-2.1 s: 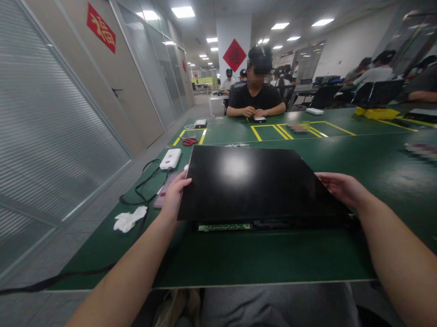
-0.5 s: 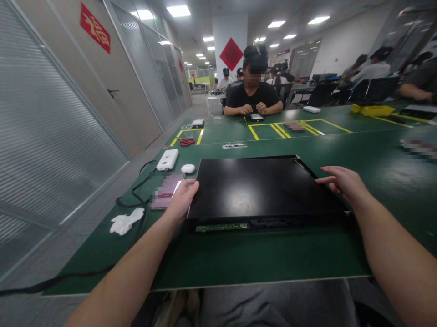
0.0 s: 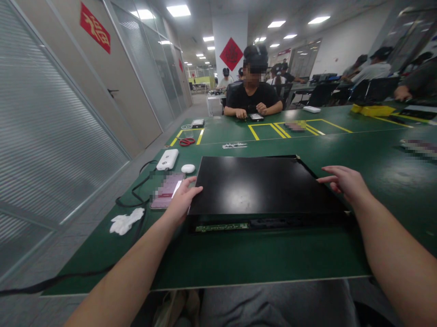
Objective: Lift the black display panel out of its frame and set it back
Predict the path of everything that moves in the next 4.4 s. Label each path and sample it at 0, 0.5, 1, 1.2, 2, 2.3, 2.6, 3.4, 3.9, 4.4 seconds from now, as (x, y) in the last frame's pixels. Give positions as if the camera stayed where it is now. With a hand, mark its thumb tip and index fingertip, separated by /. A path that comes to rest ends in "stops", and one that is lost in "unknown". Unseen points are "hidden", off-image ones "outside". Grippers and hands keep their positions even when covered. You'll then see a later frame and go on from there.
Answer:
left hand: (205, 188)/(200, 178) (207, 193)/(206, 178) (209, 192)/(203, 182) (209, 191)/(203, 183) (210, 192)/(205, 183) (210, 192)/(205, 184) (210, 193)/(205, 185) (211, 193)/(206, 186) (211, 193)/(205, 185) (207, 192)/(203, 184)

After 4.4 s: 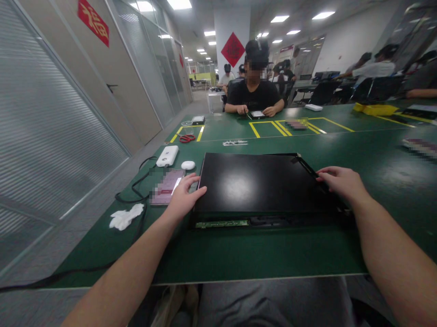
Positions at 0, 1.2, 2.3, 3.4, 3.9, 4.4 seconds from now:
left hand: (207, 189)/(202, 180) (207, 196)/(205, 189) (205, 194)/(205, 183) (200, 192)/(202, 187) (198, 184)/(199, 176) (200, 182)/(197, 175)

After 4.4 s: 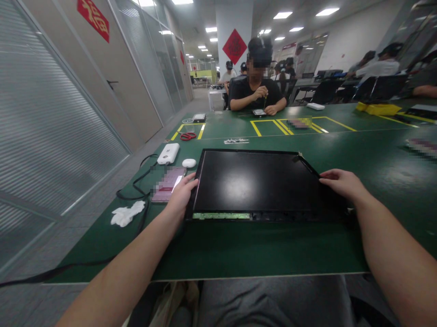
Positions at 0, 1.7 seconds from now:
right hand: (319, 181)/(321, 179) (317, 171)/(316, 172)

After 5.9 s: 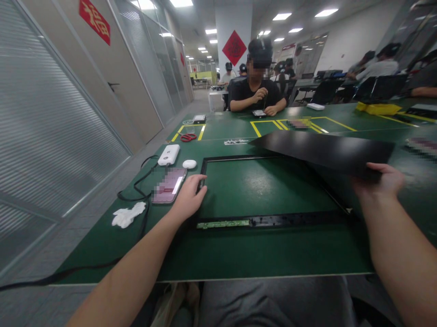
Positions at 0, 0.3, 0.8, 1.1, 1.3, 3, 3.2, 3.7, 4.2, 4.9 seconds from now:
black display panel: hidden (293, 156) (255, 173) (254, 178) (257, 179) (263, 183) stops
left hand: (205, 187)/(207, 179) (191, 170)/(198, 171) (197, 179)/(197, 171) (203, 180)/(200, 171) (204, 180)/(199, 173) (207, 185)/(201, 176) (209, 185)/(206, 178) (210, 186)/(204, 177) stops

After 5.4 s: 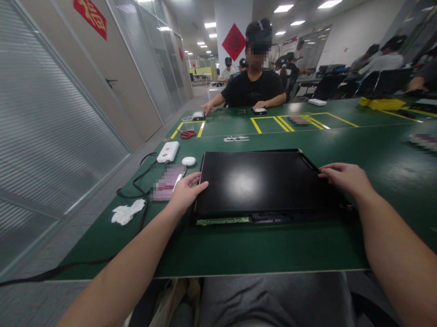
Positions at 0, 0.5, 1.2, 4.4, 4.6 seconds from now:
left hand: (210, 183)/(205, 175) (210, 188)/(206, 181) (210, 189)/(206, 182) (197, 190)/(205, 176) (198, 185)/(203, 169)

